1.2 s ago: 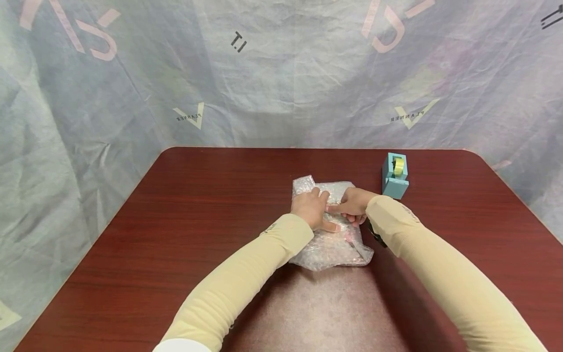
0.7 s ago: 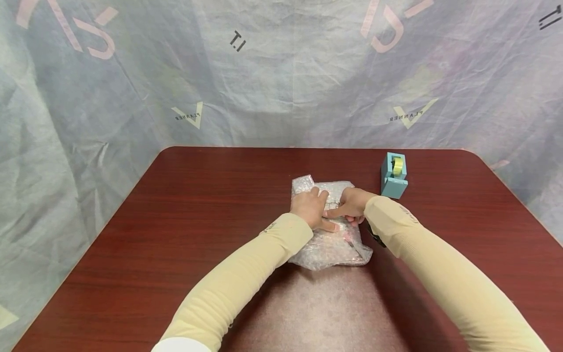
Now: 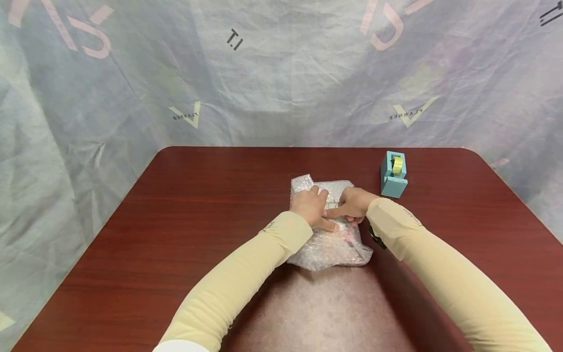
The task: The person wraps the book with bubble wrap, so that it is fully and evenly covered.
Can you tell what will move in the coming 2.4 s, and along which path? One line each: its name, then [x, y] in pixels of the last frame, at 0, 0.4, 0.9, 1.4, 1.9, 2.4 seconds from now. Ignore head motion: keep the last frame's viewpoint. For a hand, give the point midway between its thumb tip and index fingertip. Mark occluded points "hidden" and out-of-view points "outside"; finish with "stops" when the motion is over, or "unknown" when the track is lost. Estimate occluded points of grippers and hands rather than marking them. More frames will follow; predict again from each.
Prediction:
left hand: [331, 212] [332, 210] [333, 210] [332, 208] [327, 206] [320, 205]
right hand: [337, 218] [336, 216] [336, 216] [337, 216] [340, 215] [350, 209]

